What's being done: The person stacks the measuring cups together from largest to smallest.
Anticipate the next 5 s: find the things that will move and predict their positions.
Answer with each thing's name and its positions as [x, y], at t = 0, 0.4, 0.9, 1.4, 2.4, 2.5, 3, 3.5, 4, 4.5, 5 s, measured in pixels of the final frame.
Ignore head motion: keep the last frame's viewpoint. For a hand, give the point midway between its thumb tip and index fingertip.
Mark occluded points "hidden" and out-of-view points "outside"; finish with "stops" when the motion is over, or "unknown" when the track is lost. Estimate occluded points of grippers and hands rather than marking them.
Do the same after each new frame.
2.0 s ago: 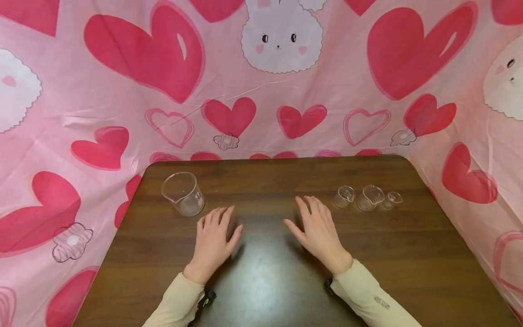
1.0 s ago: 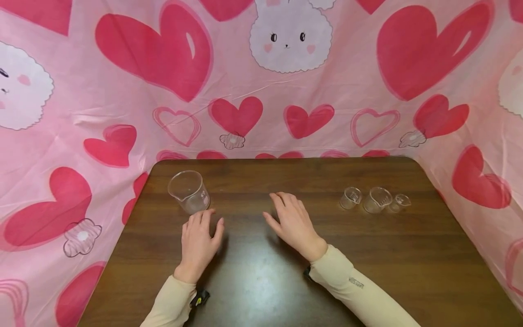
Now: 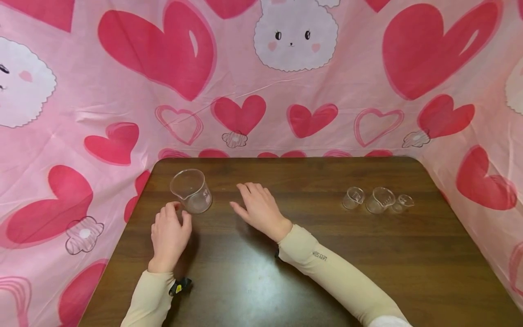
large clear glass beaker: [191, 191] [191, 191] [191, 191] [193, 191] [199, 191] [200, 191] [208, 192] [217, 193] [228, 195] [243, 198] [257, 200]
left hand: [179, 210] [169, 200] [171, 194] [173, 190] [179, 191] [181, 190] [189, 192] [200, 194] [211, 196] [227, 199] [243, 201]
right hand: [234, 196] [218, 193] [204, 193] [199, 192] [204, 191] [205, 191] [212, 192] [222, 193] [235, 194] [251, 198] [266, 200]

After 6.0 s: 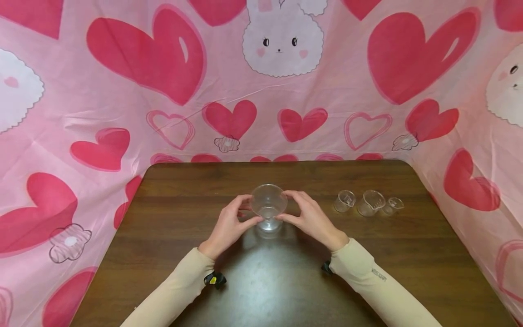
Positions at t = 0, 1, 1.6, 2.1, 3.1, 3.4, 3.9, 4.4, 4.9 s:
left hand: [258, 210] [266, 210] [268, 211] stops
right hand: [279, 208] [286, 212] [286, 213] [287, 213] [287, 213] [289, 213] [306, 210] [328, 208] [346, 207]

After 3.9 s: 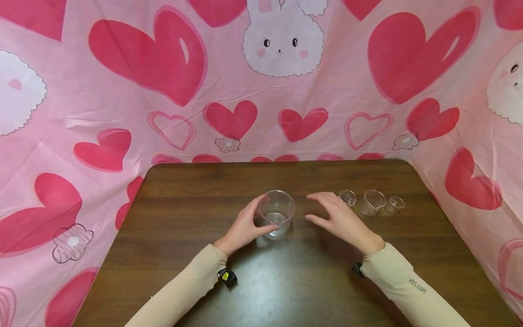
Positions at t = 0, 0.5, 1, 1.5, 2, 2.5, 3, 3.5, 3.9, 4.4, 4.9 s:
right hand: [307, 210] [329, 207] [347, 207] [367, 206] [375, 203] [378, 203] [377, 202] [378, 203] [380, 203] [384, 200] [379, 200]

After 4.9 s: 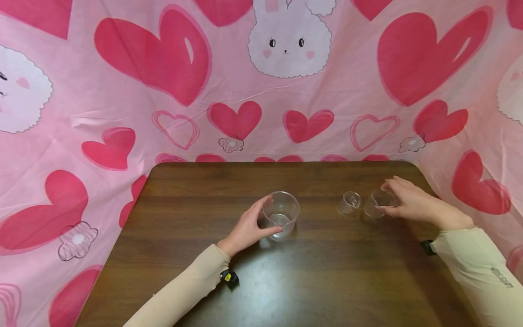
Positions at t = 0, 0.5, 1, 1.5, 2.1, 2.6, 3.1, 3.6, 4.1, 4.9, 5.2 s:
medium clear glass beaker: [380, 203] [370, 204] [360, 203] [352, 200] [339, 197] [326, 194] [311, 190] [296, 192] [286, 199] [281, 208] [281, 212]
right hand: [384, 203] [375, 204] [364, 202] [355, 199] [341, 195] [328, 191] [311, 187] [297, 190] [289, 197] [282, 211] [280, 214]

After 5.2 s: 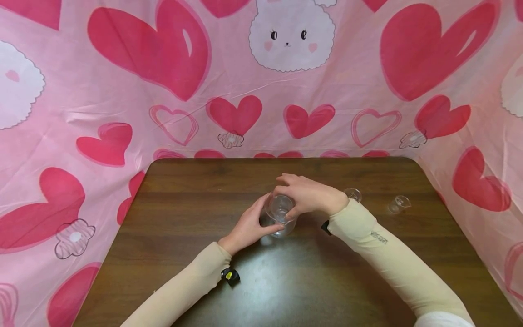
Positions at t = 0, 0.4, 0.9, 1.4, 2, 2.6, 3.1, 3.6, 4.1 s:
right hand: [281, 211] [280, 214] [280, 214] [281, 214] [282, 214] [282, 213] [282, 212] [292, 205] [308, 202]

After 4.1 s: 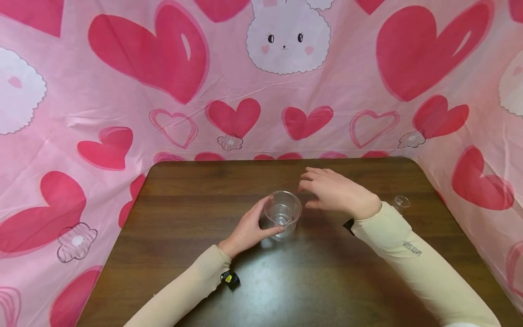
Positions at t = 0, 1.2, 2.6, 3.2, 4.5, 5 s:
right hand: [306, 202] [345, 200] [353, 197] [354, 201] [352, 203] [348, 204]

